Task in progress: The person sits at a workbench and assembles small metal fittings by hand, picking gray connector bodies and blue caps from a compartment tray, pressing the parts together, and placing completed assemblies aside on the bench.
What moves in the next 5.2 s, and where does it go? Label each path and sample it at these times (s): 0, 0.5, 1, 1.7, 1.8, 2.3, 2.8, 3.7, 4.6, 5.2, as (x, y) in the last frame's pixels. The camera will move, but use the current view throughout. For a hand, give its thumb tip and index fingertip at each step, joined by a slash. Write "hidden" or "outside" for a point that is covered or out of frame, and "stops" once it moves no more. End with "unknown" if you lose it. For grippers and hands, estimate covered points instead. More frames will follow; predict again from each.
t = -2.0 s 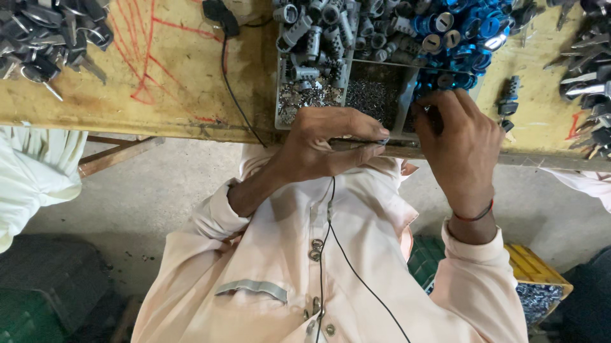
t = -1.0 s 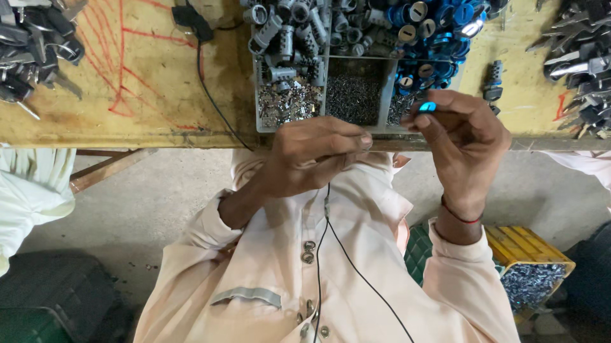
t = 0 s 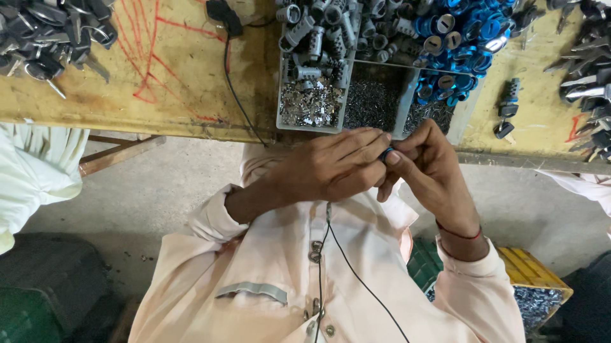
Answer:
blue cap: (387, 153) (396, 169) (379, 140) (387, 163) (386, 164) (381, 166) (366, 164) hidden hidden hidden
pair of black-headed keys on a ring: (506, 119) (506, 119) (514, 114) (419, 153) (418, 151) (400, 159) (385, 151) hidden hidden hidden
gray lock cylinder with blue cap: (513, 91) (513, 91) (512, 84) (402, 133) (402, 130) (401, 136) hidden hidden hidden hidden
left hand: (376, 172)/(370, 161) (391, 175)/(403, 155) (367, 141)/(379, 125) (381, 171)/(385, 150) (375, 167)/(384, 146) (367, 168)/(378, 147) (361, 172)/(365, 150) (296, 121)/(298, 119) (316, 111)/(306, 104) (302, 116)/(305, 111)
right hand: (393, 155)/(404, 145) (433, 161)/(440, 142) (509, 126)/(534, 120) (411, 159)/(447, 155) (412, 158)/(443, 157) (393, 175)/(396, 160) (366, 180)/(387, 151) (350, 124)/(355, 116) (368, 105)/(372, 95) (367, 103)/(371, 96)

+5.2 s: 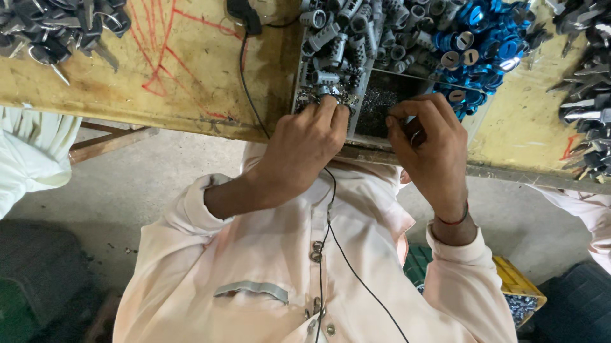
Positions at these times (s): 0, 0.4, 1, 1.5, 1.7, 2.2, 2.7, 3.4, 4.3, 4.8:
left hand: (326, 128)/(330, 125) (326, 129)/(331, 125) (347, 133)/(345, 124) (379, 150)/(387, 136) (379, 154)/(386, 146) (385, 169)/(390, 161) (380, 154)/(383, 146) (400, 153)/(404, 147) (389, 165)/(391, 156) (368, 177)/(370, 170)
right hand: (392, 122)/(398, 115) (393, 120)/(400, 112) (406, 118)/(407, 111) (398, 147)/(393, 141) (400, 154)/(394, 149) (400, 162)/(400, 147) (441, 144)/(452, 142) (407, 158)/(416, 155) (397, 169)/(405, 166) (382, 171)/(387, 171)

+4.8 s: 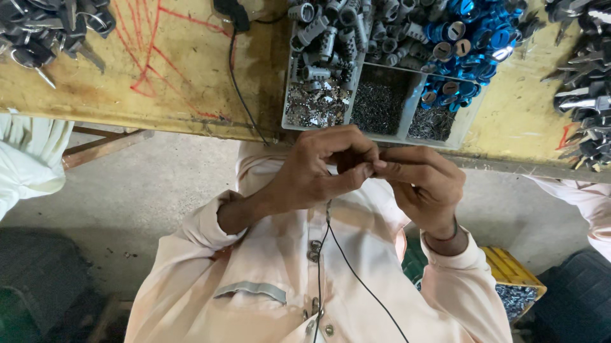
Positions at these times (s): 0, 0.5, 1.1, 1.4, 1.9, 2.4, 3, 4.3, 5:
gray lock cylinder body: (318, 73) (318, 73) (367, 123) (370, 150) (373, 149) (378, 164) hidden hidden (383, 153)
blue cap: hidden hidden hidden hidden hidden hidden hidden (380, 99) (406, 149)
left hand: (366, 171)/(367, 163) (356, 194)/(358, 190) (331, 158)/(334, 153) (355, 153)/(349, 150) (377, 154)/(365, 153) (383, 172)/(386, 157) (393, 180)/(398, 171) (380, 201)/(389, 195) (380, 160)/(385, 151)
right hand: (379, 164)/(385, 163) (340, 105)/(357, 89) (365, 129)/(363, 95) (381, 144)/(373, 135) (398, 153)/(386, 142) (438, 120)/(450, 114) (440, 117)/(446, 110) (400, 128)/(402, 116) (413, 158)/(405, 140)

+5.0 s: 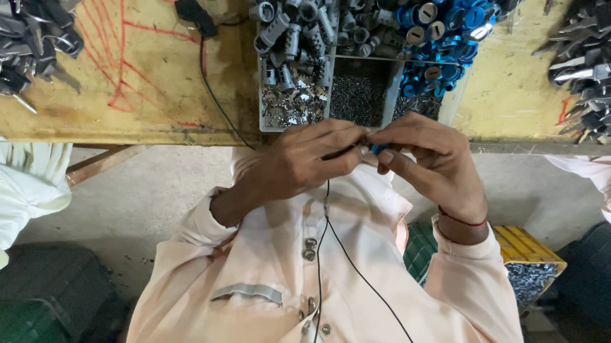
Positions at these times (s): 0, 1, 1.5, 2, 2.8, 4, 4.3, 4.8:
gray lock cylinder body: (364, 151) (364, 137) (369, 129) (368, 133) (389, 156) (557, 93) (526, 101) (566, 102)
blue cap: (376, 149) (377, 140) (382, 133) (379, 137) (400, 158) hidden hidden hidden
pair of black-headed keys on a ring: hidden hidden (528, 50) (514, 70) (518, 148) (536, 130) (540, 125) (570, 127)
left hand: (352, 162)/(354, 153) (369, 142)/(382, 127) (375, 137)/(390, 119) (375, 142)/(389, 123) (395, 172)/(409, 153) (346, 139)/(349, 106) (353, 142)/(357, 110) (348, 134)/(352, 102)
right hand: (386, 157)/(376, 139) (542, 58)/(539, 37) (539, 67)/(561, 54) (551, 85)/(559, 74) (551, 143)/(537, 138) (523, 97)/(561, 90) (503, 96)/(531, 105) (531, 94)/(568, 96)

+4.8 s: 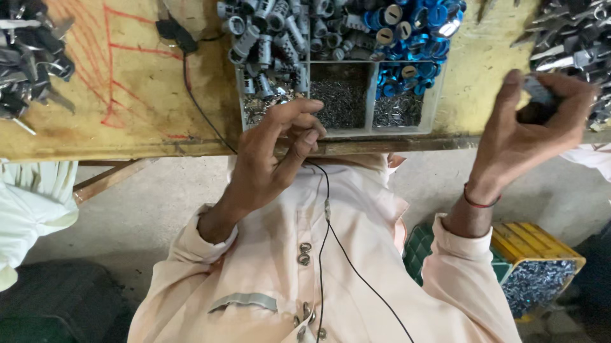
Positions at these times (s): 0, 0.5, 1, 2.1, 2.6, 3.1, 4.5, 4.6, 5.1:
gray lock cylinder body: (537, 90) (464, 71) stops
pair of black-headed keys on a ring: (536, 112) (490, 110) (453, 107) stops
left hand: (313, 134)/(313, 103) (293, 128)/(287, 117) (279, 128)/(274, 121) (317, 145)/(320, 130) (322, 144)/(326, 128) (322, 147)/(324, 137) (317, 147)/(325, 139) (316, 148)/(325, 140) (306, 163)/(313, 153)
right hand: (498, 83)/(535, 82) (419, 121)/(419, 105) (321, 124)/(331, 117) (339, 137)/(333, 126) (342, 134)/(350, 130) (372, 131)/(378, 125) (335, 147)/(339, 143) (339, 146)/(342, 142) (323, 159)/(323, 153)

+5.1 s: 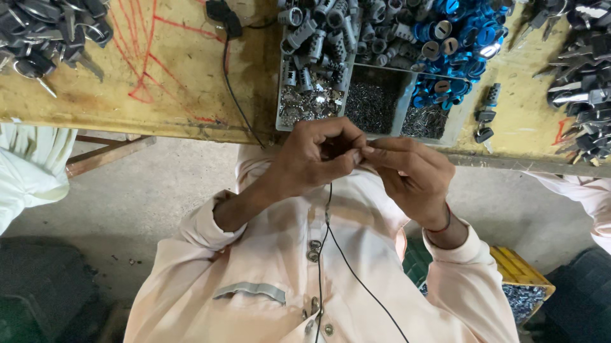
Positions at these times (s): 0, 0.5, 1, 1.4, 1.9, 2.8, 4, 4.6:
gray lock cylinder body: (494, 92) (494, 92) (494, 92) (494, 92) (494, 92) (494, 92) (494, 92) (502, 140)
blue cap: (491, 103) (491, 103) (491, 103) (491, 103) (491, 103) (491, 103) (491, 103) (518, 135)
pair of black-headed keys on a ring: (484, 126) (484, 126) (484, 126) (484, 126) (484, 126) (484, 126) (484, 126) (552, 137)
gray lock cylinder body: (305, 79) (296, 84) (352, 137) (372, 147) (395, 155) (404, 151) (395, 161) (409, 154)
blue cap: hidden hidden hidden hidden hidden (429, 145) (407, 163) (419, 154)
left hand: (359, 159)/(361, 150) (331, 182)/(335, 177) (339, 146)/(333, 144) (362, 152)/(350, 151) (391, 171)/(395, 142) (380, 165)/(397, 156) (399, 168)/(409, 149) (413, 163)/(426, 138)
right hand: (369, 157)/(375, 151) (309, 103)/(305, 85) (369, 143)/(354, 122) (386, 144)/(376, 135) (385, 154)/(404, 135) (433, 153)/(431, 133) (465, 143)/(473, 134) (544, 154)/(569, 141)

